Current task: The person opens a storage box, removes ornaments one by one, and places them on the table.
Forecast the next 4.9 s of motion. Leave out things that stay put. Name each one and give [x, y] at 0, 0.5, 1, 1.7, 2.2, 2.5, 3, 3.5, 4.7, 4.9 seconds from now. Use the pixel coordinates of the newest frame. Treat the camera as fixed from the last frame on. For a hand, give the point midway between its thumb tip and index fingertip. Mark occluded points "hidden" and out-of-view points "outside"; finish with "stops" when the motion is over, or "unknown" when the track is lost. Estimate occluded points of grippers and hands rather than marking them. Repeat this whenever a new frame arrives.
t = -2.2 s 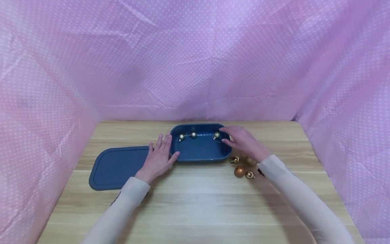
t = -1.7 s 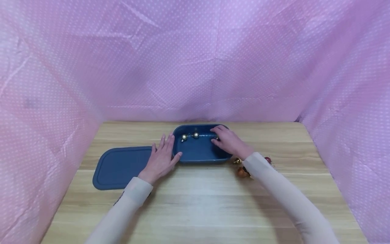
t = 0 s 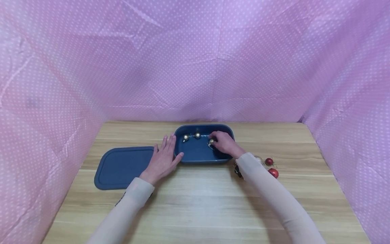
small glittery gold ball ornament: [212, 142] [214, 135] [220, 135] [238, 146] [240, 160] [238, 167] [234, 173] [234, 174] [231, 176] [231, 176]
right hand: [209, 141] [212, 134] [218, 134] [237, 145] [241, 160] [237, 168] [231, 174] [232, 175] [227, 155] [221, 147]

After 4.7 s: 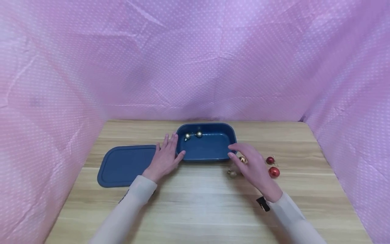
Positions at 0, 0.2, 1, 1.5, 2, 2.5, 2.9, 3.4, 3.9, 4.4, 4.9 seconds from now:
small matte pale gold ball ornament: [199, 134] [199, 134] [199, 134] [199, 134] [199, 134] [200, 137] [202, 134] [211, 133] [226, 137] [240, 145] [261, 149]
right hand: [229, 153] [223, 146] [198, 132] [195, 133] [194, 134] [197, 137] [201, 134] [208, 132] [224, 137] [239, 145] [260, 149]

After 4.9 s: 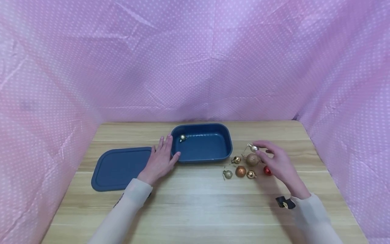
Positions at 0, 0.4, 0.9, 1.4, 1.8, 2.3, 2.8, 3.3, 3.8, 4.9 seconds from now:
small matte pale gold ball ornament: [254, 148] [266, 151] [275, 158] [281, 163] [280, 167] stops
right hand: [254, 148] [266, 150] [276, 158] [282, 163] [281, 169] [280, 170] [284, 158] [271, 149] [243, 143] [191, 135]

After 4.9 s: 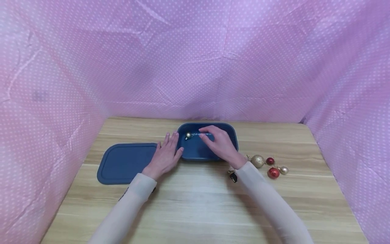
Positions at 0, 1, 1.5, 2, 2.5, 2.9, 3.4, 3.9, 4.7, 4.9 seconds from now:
small matte pale gold ball ornament: [188, 136] [188, 136] [188, 136] [190, 138] [192, 139] [194, 136] [200, 134] [204, 135] [218, 141] [223, 144]
right hand: [198, 133] [185, 135] [184, 137] [186, 138] [188, 139] [190, 136] [196, 134] [201, 134] [215, 141] [221, 144]

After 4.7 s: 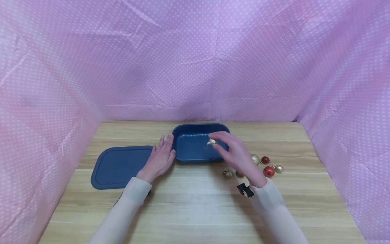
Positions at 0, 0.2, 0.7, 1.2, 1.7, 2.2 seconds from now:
small matte pale gold ball ornament: [212, 142] [217, 144] [231, 147] [242, 153] [252, 161] [260, 169]
right hand: [209, 142] [215, 145] [229, 148] [240, 154] [250, 163] [259, 169]

